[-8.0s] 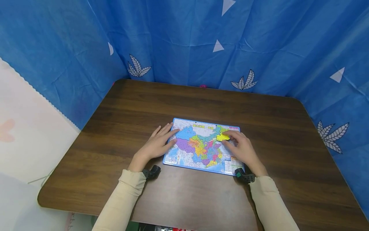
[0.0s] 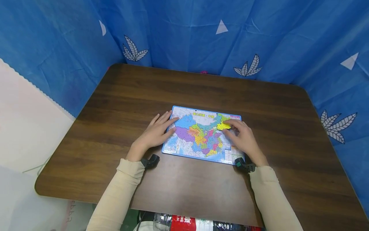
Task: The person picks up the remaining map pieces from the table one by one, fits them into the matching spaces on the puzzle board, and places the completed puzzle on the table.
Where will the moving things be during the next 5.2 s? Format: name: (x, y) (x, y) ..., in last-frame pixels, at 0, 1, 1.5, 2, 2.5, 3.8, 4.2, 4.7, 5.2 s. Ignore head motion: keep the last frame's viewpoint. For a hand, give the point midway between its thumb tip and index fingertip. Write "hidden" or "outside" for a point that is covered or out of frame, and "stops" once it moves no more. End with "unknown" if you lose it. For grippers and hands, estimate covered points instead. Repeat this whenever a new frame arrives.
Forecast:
large yellow map puzzle piece: (223, 126) (223, 126) (223, 126) (223, 126) (223, 126) (216, 131) (209, 134) (201, 133) (194, 132)
right hand: (224, 128) (224, 127) (224, 127) (224, 127) (224, 128) (217, 133) (209, 137) (202, 135) (193, 134)

